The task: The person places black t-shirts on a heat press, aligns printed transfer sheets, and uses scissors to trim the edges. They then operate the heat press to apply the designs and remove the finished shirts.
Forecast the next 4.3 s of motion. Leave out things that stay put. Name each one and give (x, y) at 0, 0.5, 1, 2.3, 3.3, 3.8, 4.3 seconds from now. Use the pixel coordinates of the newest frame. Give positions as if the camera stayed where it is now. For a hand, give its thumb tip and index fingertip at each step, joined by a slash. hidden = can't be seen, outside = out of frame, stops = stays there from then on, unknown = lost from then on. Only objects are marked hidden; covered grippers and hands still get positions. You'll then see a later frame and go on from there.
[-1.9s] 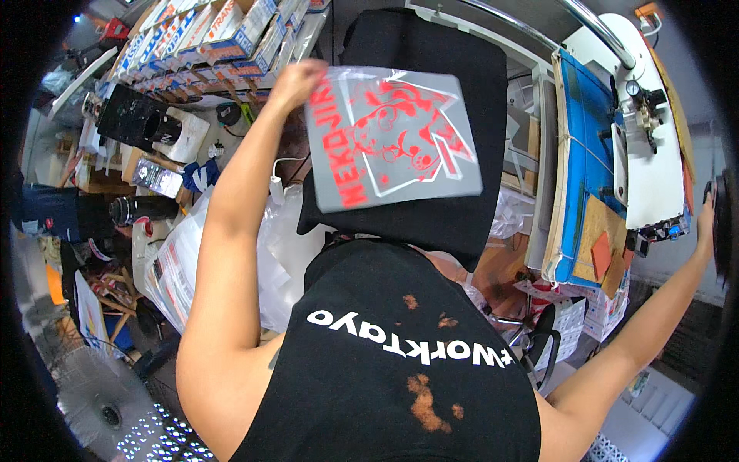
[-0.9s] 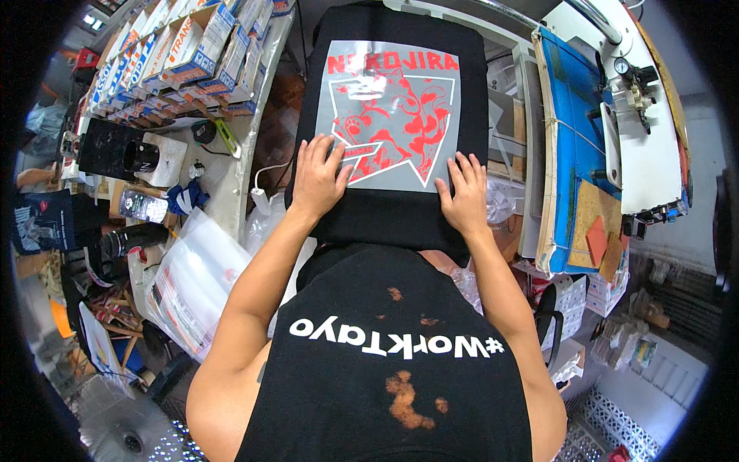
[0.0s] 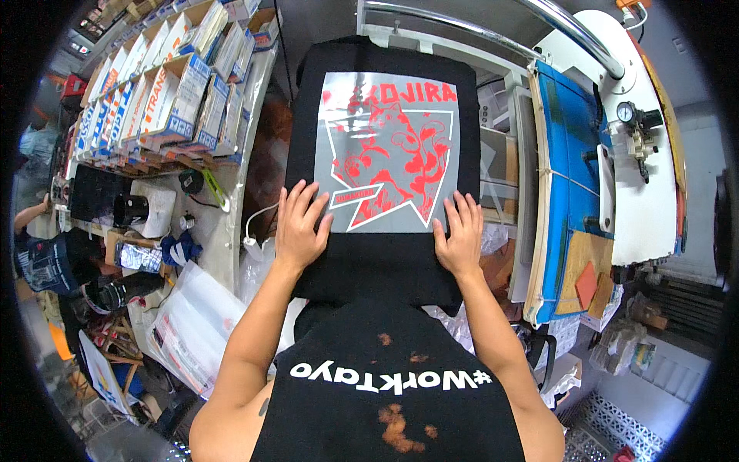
left hand: (328, 217)/(325, 196) (327, 219)/(325, 196) (329, 219)/(325, 196) (324, 220)/(325, 193) (259, 99)/(279, 96) (245, 95)/(258, 87) (248, 89)/(260, 79)
right hand: (437, 223)/(448, 201) (444, 214)/(457, 194) (488, 194)/(493, 194) (435, 215)/(450, 190) (505, 126)/(494, 115) (504, 125)/(498, 121) (510, 122)/(503, 117)

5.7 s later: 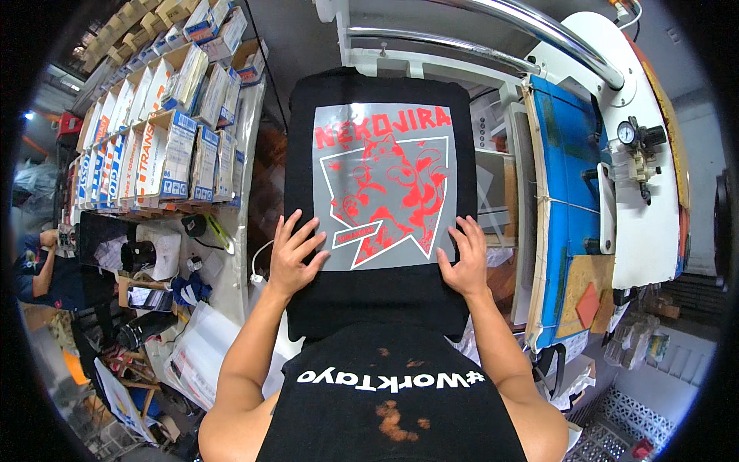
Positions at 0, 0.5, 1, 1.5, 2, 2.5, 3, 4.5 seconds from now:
blue and white heat press head: (597, 214) (597, 214) (597, 214) (597, 214) (597, 214) (597, 214) (597, 206) (423, 254)
left hand: (324, 254)/(323, 237) (326, 256)/(322, 241) (262, 144)/(294, 138) (239, 137)/(247, 132) (241, 134)/(249, 133) (252, 137)/(264, 138) (324, 274)/(323, 262) (263, 347)/(261, 343)
right hand: (441, 252)/(452, 231) (445, 247)/(455, 231) (501, 149)/(479, 143) (509, 135)/(504, 129) (508, 135)/(502, 127) (502, 134)/(491, 135) (629, 274)/(625, 282) (439, 323)/(538, 331)

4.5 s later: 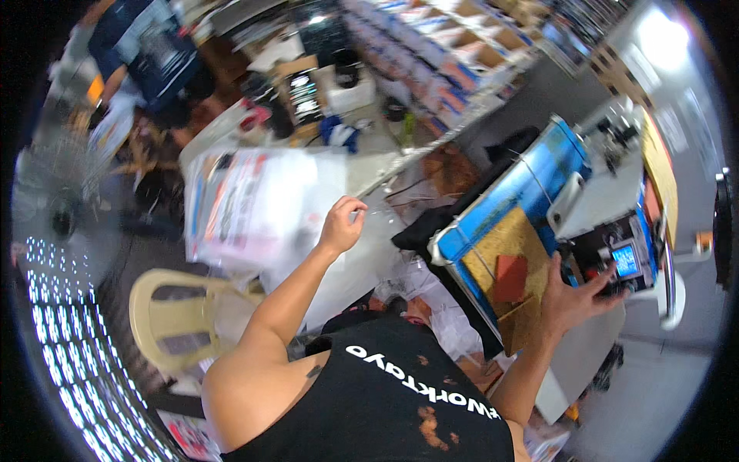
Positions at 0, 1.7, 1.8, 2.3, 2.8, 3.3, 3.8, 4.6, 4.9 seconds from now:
oni mask transfer film: hidden (207, 449) (207, 449) (207, 449) (207, 449) (207, 449) (209, 444) (205, 443) (202, 435)
left hand: (360, 213)/(362, 209) (252, 441)/(241, 447) (257, 449)/(246, 451) outside (270, 461)/(256, 460) outside/(256, 461) outside (253, 448)/(241, 447) (253, 448)/(241, 448)
right hand: (559, 256)/(618, 259) (191, 447)/(189, 445) (230, 450)/(228, 448) (249, 454)/(248, 456) (247, 453)/(245, 454) (243, 453)/(241, 453) (226, 424)/(222, 425) (210, 434)/(211, 433) (193, 435)/(194, 434)

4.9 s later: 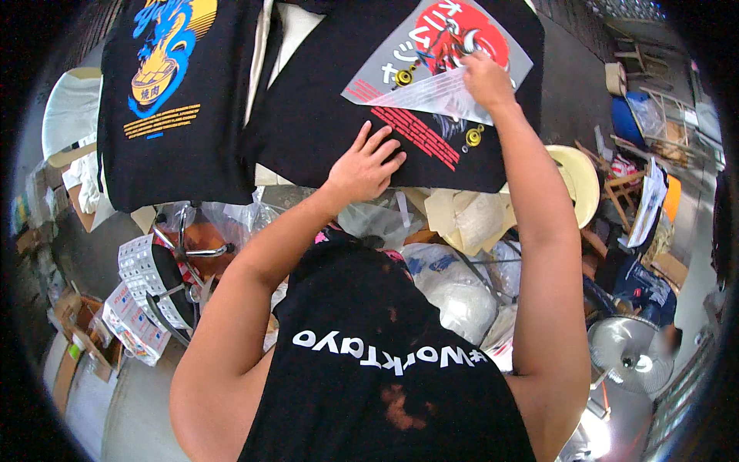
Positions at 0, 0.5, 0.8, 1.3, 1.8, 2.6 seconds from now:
oni mask transfer film: (445, 64) (453, 51) (524, 71) (605, 185) (444, 384) (436, 349)
black t-shirt with oni mask print: (398, 98) (398, 98) (398, 98) (398, 98) (414, 80) (477, 224)
right hand: (468, 67)/(462, 61) (518, 57)/(519, 50) (587, 106)/(588, 114) (608, 260)/(608, 256) (388, 376)/(391, 374) (424, 343)/(421, 342)

